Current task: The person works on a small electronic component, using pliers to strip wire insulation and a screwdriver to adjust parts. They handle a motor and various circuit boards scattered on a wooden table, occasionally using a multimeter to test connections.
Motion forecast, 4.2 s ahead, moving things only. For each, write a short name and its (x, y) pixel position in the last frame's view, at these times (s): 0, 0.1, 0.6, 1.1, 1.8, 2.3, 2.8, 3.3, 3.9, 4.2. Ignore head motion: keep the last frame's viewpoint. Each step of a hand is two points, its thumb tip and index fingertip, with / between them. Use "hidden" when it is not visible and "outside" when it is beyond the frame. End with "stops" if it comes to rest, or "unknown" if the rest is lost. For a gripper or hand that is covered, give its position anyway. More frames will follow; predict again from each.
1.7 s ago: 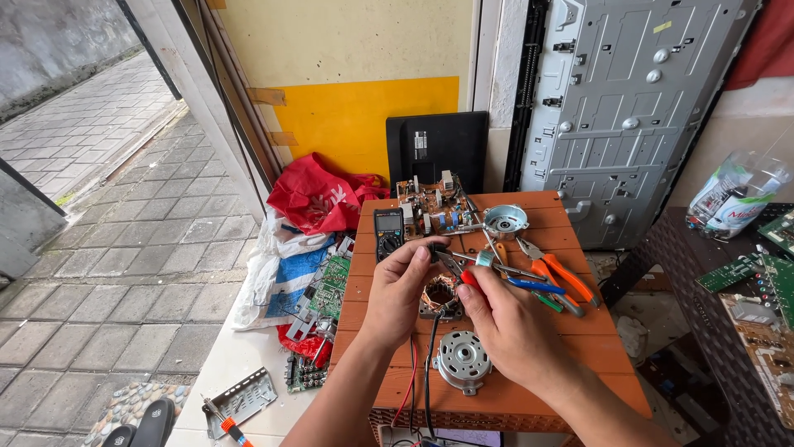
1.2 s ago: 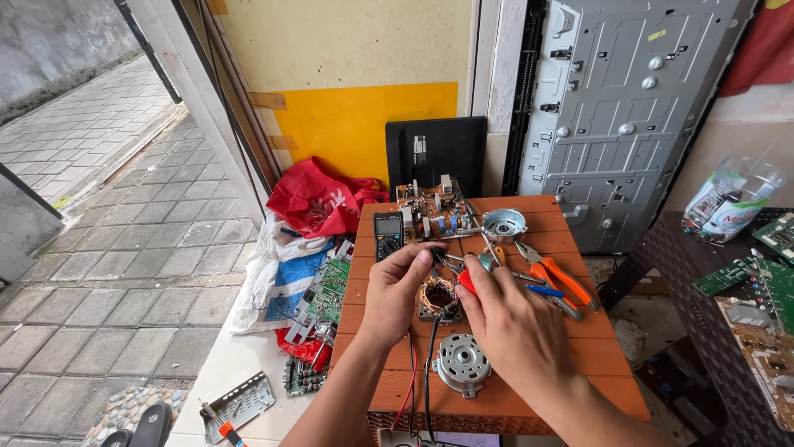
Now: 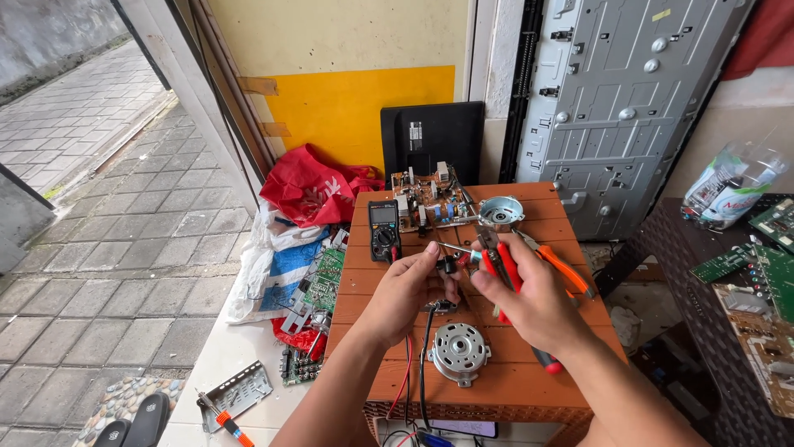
small black electronic component: (448, 264) (456, 269) (464, 261) (442, 249) stops
red-handled cutting pliers: (498, 258) (491, 264) (498, 266) (490, 266) (486, 268) (476, 270) (477, 283) (488, 267) (479, 263) (476, 262)
left hand: (436, 245)/(462, 276) (446, 249)/(466, 281) (469, 277)/(468, 253) (443, 259)/(451, 241) (448, 265)/(450, 241) (442, 258)/(448, 243) (442, 257)/(448, 234) (447, 260)/(448, 239) (445, 260)/(447, 242) (444, 254)/(448, 237)
right hand: (476, 278)/(475, 254) (461, 280)/(464, 263) (475, 266)/(476, 258) (475, 272)/(477, 256) (469, 273)/(473, 260) (460, 279)/(476, 290) (476, 269)/(467, 297) (477, 267)/(475, 261) (466, 271)/(474, 270) (465, 269)/(472, 275)

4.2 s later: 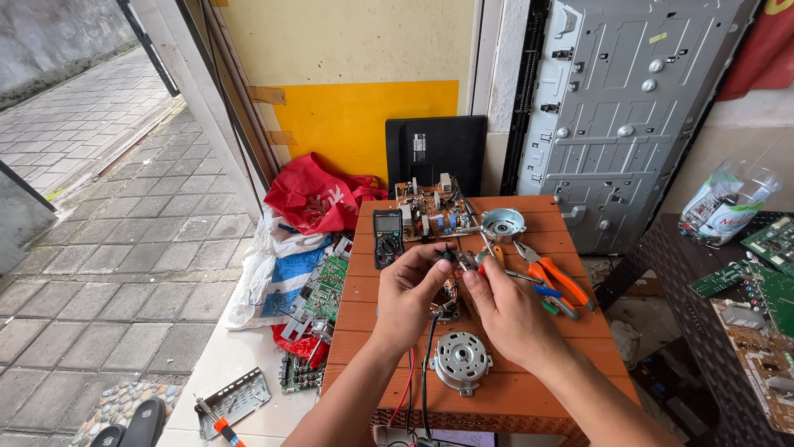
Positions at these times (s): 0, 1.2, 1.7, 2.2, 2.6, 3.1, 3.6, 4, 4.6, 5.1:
small black electronic component: (448, 256) (444, 249) (448, 255) (438, 239) (434, 250) (432, 247) (434, 242) (432, 248) (446, 258) (452, 266)
red-handled cutting pliers: (479, 269) (472, 265) (481, 263) (528, 269) (513, 331) (479, 321) stops
blue-handled pliers: (545, 291) (545, 291) (545, 291) (545, 291) (545, 291) (499, 281) (513, 257) (498, 286) (490, 275) (486, 282)
left hand: (448, 260)/(452, 244) (441, 254)/(445, 247) (438, 258)/(447, 247) (436, 254)/(441, 242) (423, 251)/(435, 243) (427, 252)/(430, 241) (430, 250)/(437, 229) (430, 248)/(431, 245) (438, 251)/(439, 255) (446, 254)/(453, 261)
right hand: (469, 276)/(474, 282) (467, 268)/(462, 257) (481, 265)/(477, 259) (526, 267)/(541, 263) (481, 305)/(490, 286) (493, 297)/(507, 281) (503, 262)/(514, 268) (480, 299)/(512, 299) (482, 293)/(494, 275) (478, 299)/(505, 304)

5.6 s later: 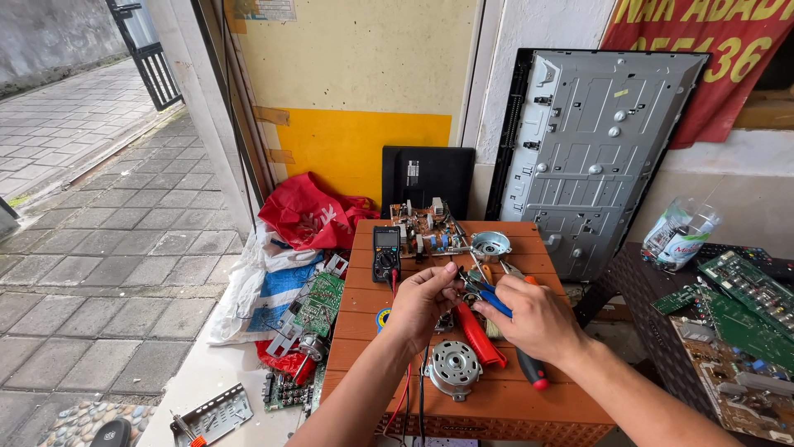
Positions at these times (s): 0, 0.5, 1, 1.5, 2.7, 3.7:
small black electronic component: (459, 276) (457, 274) (451, 259) (457, 269) (445, 255) (442, 251)
red-handled cutting pliers: (475, 332) (475, 332) (475, 332) (475, 332) (475, 332) (500, 278)
blue-handled pliers: (488, 293) (487, 293) (501, 286) (489, 292) (500, 307) (504, 328)
left hand: (455, 265)/(458, 275) (454, 266)/(455, 276) (451, 264)/(448, 249) (465, 278)/(455, 256) (441, 260)/(443, 248) (442, 260)/(443, 243)
right hand: (479, 306)/(509, 318) (480, 306)/(507, 320) (485, 294)/(504, 325) (478, 302)/(500, 315) (496, 321)/(509, 312) (501, 281)/(494, 263)

